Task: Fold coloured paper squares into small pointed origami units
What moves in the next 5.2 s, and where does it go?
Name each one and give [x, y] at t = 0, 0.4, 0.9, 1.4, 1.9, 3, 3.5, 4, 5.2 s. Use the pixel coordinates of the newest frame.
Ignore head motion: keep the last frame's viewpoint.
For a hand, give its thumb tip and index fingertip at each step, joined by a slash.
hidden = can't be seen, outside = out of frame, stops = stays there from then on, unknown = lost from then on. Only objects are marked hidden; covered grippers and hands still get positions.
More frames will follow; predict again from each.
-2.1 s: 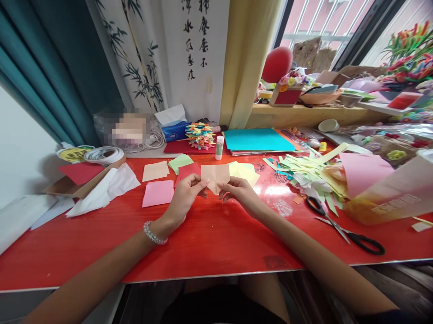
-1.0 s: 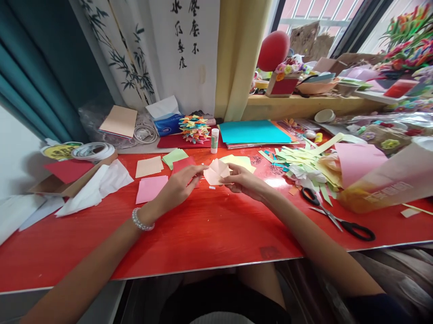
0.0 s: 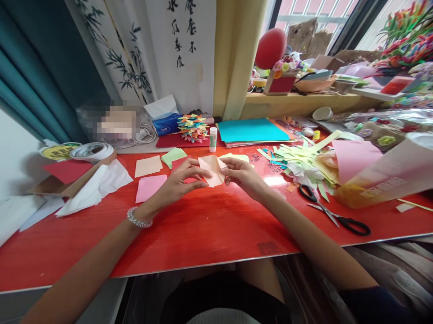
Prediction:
peach origami paper: [212, 171] [209, 170] [210, 170] [210, 171] [211, 172] [210, 172] [206, 193] [210, 195] [213, 187]
left hand: [207, 183]/[212, 177] [205, 181]/[207, 179] [208, 174]/[208, 176] [209, 176]/[209, 174] [208, 175]/[205, 172] [210, 177]/[207, 172] [208, 179]/[210, 179] [210, 182]/[205, 182] [212, 182]/[208, 187]
right hand: [218, 171]/[216, 166] [218, 169]/[218, 169] [211, 173]/[211, 174] [211, 173]/[210, 174] [209, 175]/[213, 180] [208, 183]/[209, 179] [216, 200]/[206, 181] [217, 182]/[213, 184] [211, 180]/[216, 185]

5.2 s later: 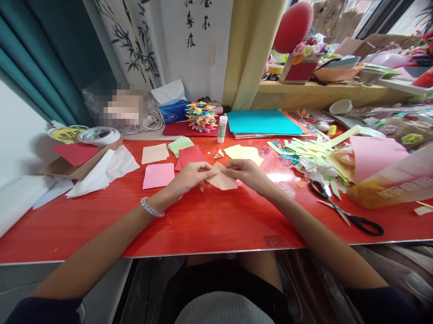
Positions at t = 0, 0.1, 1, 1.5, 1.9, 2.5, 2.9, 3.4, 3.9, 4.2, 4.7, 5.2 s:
peach origami paper: [221, 177] [220, 181] [211, 157] [219, 167] [220, 170] [219, 175] [219, 176] [218, 178] [221, 186] stops
left hand: [221, 172]/[216, 177] [221, 172]/[219, 175] [204, 155]/[201, 159] [214, 163]/[212, 163] [214, 164]/[214, 159] [214, 165]/[218, 161] [213, 165]/[220, 164] [217, 167]/[216, 168] [222, 177]/[219, 179] [221, 180]/[217, 182] [223, 180]/[214, 184] [221, 175]/[216, 180]
right hand: [220, 170]/[224, 175] [219, 173]/[223, 178] [229, 157]/[223, 150] [223, 166]/[221, 166] [224, 164]/[219, 162] [225, 164]/[222, 163] [222, 166]/[222, 166] [223, 164]/[221, 169] [220, 173]/[221, 177] [220, 175]/[220, 179] stops

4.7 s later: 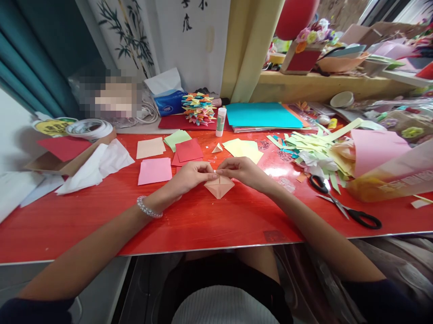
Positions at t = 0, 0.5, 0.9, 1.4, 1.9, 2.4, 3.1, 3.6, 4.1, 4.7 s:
peach origami paper: [219, 185] [218, 184] [218, 179] [219, 170] [216, 168] [218, 165] [219, 164] [219, 167] [220, 165] [222, 163]
left hand: [222, 175]/[212, 180] [220, 170]/[215, 175] [219, 171]/[214, 176] [220, 169]/[219, 172] [219, 165]/[213, 169] [220, 167]/[218, 161] [219, 166]/[222, 159] [217, 162]/[218, 160] [211, 161]/[217, 158] [212, 160]/[220, 157]
right hand: [217, 172]/[219, 175] [216, 170]/[220, 175] [217, 168]/[221, 175] [220, 161]/[222, 164] [219, 161]/[216, 167] [219, 161]/[220, 164] [219, 164]/[221, 163] [223, 162]/[221, 159] [228, 160]/[222, 160] [227, 155]/[223, 153]

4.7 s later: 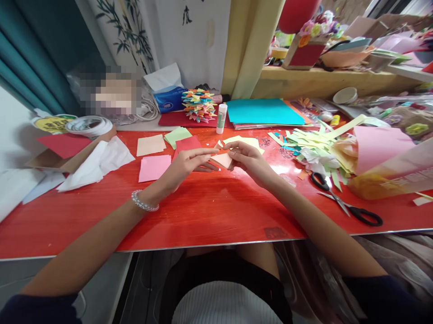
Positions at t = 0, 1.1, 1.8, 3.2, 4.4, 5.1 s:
peach origami paper: [223, 160] [215, 162] [210, 174] [215, 162] [219, 157] [217, 158]
left hand: [212, 157]/[221, 154] [219, 167]/[212, 173] [215, 160]/[212, 163] [216, 161]/[211, 166] [214, 158]/[218, 153] [218, 159]/[214, 160]
right hand: [227, 152]/[224, 150] [216, 168]/[222, 172] [213, 178]/[219, 181] [217, 163]/[219, 164] [226, 153]/[224, 151] [219, 158]/[224, 159]

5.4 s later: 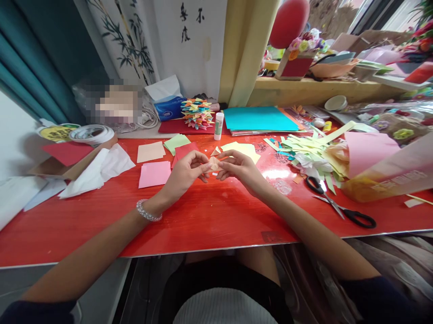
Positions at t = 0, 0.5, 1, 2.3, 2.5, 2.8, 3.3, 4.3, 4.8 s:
peach origami paper: [214, 165] [215, 167] [213, 168] [216, 174] [215, 174] [213, 171] [213, 174] [213, 162] [213, 166]
left hand: [214, 164]/[208, 164] [214, 167]/[213, 165] [214, 168]/[211, 176] [221, 175]/[214, 183] [214, 166]/[212, 175] [214, 164]/[212, 171] [214, 166]/[218, 162] [214, 163]/[220, 164] [216, 165]/[218, 167]
right hand: [217, 163]/[218, 159] [216, 165]/[216, 169] [214, 168]/[216, 174] [214, 169]/[220, 177] [215, 166]/[218, 176] [209, 173]/[217, 181] [211, 174]/[214, 184] [216, 165]/[217, 174] [213, 169]/[213, 177]

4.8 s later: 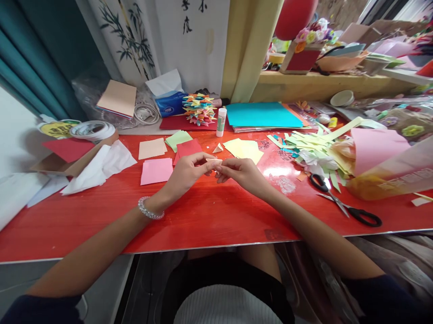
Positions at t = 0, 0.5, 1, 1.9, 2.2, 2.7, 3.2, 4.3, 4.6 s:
peach origami paper: [216, 164] [216, 169] [214, 172] [212, 171] [215, 170] [218, 163] [215, 169] [209, 147] [215, 138]
left hand: [219, 163]/[221, 165] [218, 164]/[215, 169] [218, 168]/[215, 176] [219, 166]/[213, 173] [217, 160]/[214, 169] [217, 162]/[212, 177] [217, 164]/[213, 170] [211, 144]/[208, 151] [213, 137]/[215, 139]
right hand: [216, 167]/[216, 175] [212, 174]/[217, 182] [213, 180]/[216, 188] [209, 178]/[215, 185] [211, 177]/[217, 182] [219, 164]/[222, 176] [213, 173]/[218, 182] [237, 157]/[239, 142] [243, 154]/[238, 148]

